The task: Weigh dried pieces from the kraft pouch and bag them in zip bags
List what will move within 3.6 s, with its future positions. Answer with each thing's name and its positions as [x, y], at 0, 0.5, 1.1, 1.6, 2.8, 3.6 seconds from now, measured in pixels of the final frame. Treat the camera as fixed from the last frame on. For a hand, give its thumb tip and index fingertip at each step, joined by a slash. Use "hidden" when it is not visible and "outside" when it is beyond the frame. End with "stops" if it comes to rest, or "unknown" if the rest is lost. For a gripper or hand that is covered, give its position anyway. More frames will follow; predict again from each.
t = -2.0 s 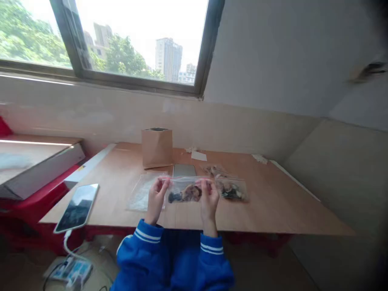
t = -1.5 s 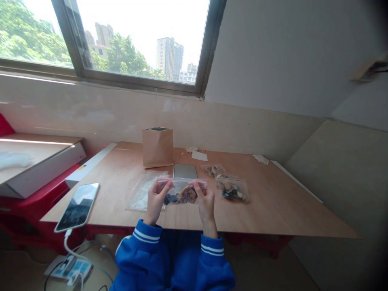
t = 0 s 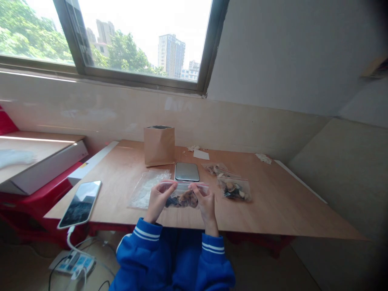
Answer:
clear zip bag filled with dried pieces: [182, 196] [183, 197] [182, 196] [178, 194] [223, 178] [234, 210]
left hand: [177, 185]/[178, 184] [180, 188]/[181, 189] [182, 187]/[181, 188] [175, 182]/[177, 185] [146, 180]/[151, 188] [156, 129]/[155, 129]
right hand: [192, 184]/[190, 187] [186, 190]/[185, 190] [183, 188]/[182, 190] [184, 182]/[180, 186] [238, 163]/[235, 172] [232, 191]/[239, 187]

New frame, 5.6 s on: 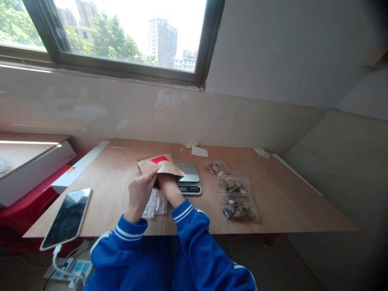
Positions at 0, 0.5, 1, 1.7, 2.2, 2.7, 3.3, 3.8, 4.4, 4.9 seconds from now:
kraft paper pouch with red label: [159, 167] [161, 166] [162, 165] [163, 159] [160, 157] [160, 158] [157, 158] [159, 161] [157, 165] [157, 165]
handful of dark dried pieces: hidden hidden [168, 169] [188, 163] [183, 171] [186, 169] stops
left hand: [155, 175]/[157, 168] [155, 168]/[155, 163] [156, 163]/[157, 159] [153, 155]/[151, 152] [149, 153]/[147, 149] [149, 154]/[148, 151] [147, 152]/[146, 149] [150, 160]/[149, 156] [147, 172]/[148, 166] [148, 171]/[149, 164]
right hand: [154, 172]/[154, 168] [159, 172]/[158, 167] [167, 169]/[166, 164] [187, 162]/[187, 161] [180, 171]/[180, 168] unknown

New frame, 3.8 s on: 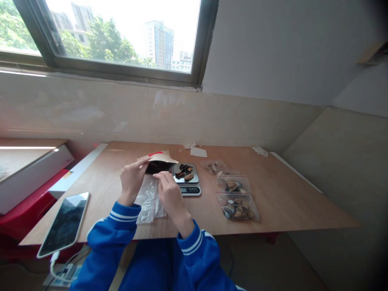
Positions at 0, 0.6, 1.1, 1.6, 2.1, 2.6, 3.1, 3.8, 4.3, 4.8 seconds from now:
left hand: [148, 162]/[148, 158] [146, 175]/[147, 168] [146, 174]/[147, 167] [147, 171]/[147, 164] [146, 170]/[146, 163] [146, 171]/[146, 164] [147, 171]/[146, 164] [147, 171]/[147, 164] [146, 170]/[145, 164] [144, 149]/[144, 146]
right hand: [164, 183]/[154, 176] [149, 174]/[148, 169] [154, 180]/[148, 176] [180, 180]/[177, 177] [195, 168]/[197, 168] [198, 167]/[200, 168] [198, 165]/[199, 165] [192, 177]/[191, 174] [206, 177]/[204, 175] [198, 175]/[199, 174]

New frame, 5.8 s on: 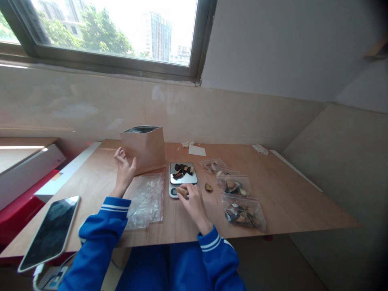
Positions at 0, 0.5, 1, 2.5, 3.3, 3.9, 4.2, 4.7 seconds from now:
kraft paper pouch with red label: [145, 150] [145, 150] [145, 150] [145, 150] [145, 150] [145, 150] [145, 150] [149, 165]
tan dried piece: [182, 192] [189, 177] [189, 177] [189, 177] [189, 177] [189, 177] hidden hidden
left hand: [137, 158]/[123, 148] [140, 178]/[140, 176] [152, 194]/[151, 197] [158, 199]/[153, 203] [160, 199]/[158, 202] [153, 174]/[148, 173] [147, 138]/[141, 126] [142, 160]/[134, 157]
right hand: [181, 192]/[181, 189] [204, 185]/[203, 179] [207, 190]/[204, 186] [207, 194]/[202, 193] [209, 203]/[207, 205] [208, 204]/[204, 205] [207, 203]/[204, 205] [190, 202]/[182, 198]

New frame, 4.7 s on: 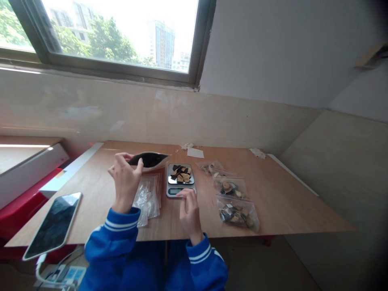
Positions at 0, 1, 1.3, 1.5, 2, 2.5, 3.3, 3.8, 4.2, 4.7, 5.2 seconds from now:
kraft paper pouch with red label: [149, 163] [152, 172] [152, 173] [152, 173] [152, 173] [152, 172] [153, 172] [157, 169] [145, 153] [143, 149] [143, 149]
dark dried piece: hidden hidden hidden hidden hidden hidden hidden [166, 182] [172, 178] stops
left hand: [141, 159]/[134, 155] [147, 184]/[149, 182] [147, 184]/[148, 182] [146, 184]/[147, 182] [147, 184]/[148, 183] [148, 185]/[149, 182] [149, 185]/[151, 183] [144, 167]/[144, 165] [130, 145]/[125, 141] [131, 153]/[123, 147] [133, 168]/[129, 164]

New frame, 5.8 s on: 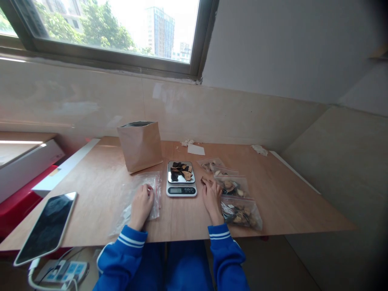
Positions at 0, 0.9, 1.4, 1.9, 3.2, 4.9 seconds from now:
clear empty zip bag: [138, 204] [137, 203] [141, 195] [152, 190] [159, 188] hidden
left hand: [151, 190]/[152, 191] [158, 192]/[153, 198] [151, 189]/[150, 196] [141, 184]/[141, 193] [155, 176]/[154, 187] unknown
right hand: [206, 186]/[203, 180] [208, 187]/[203, 177] [179, 191]/[174, 189] [173, 183]/[170, 190] [182, 167]/[178, 168] [189, 171]/[187, 168]

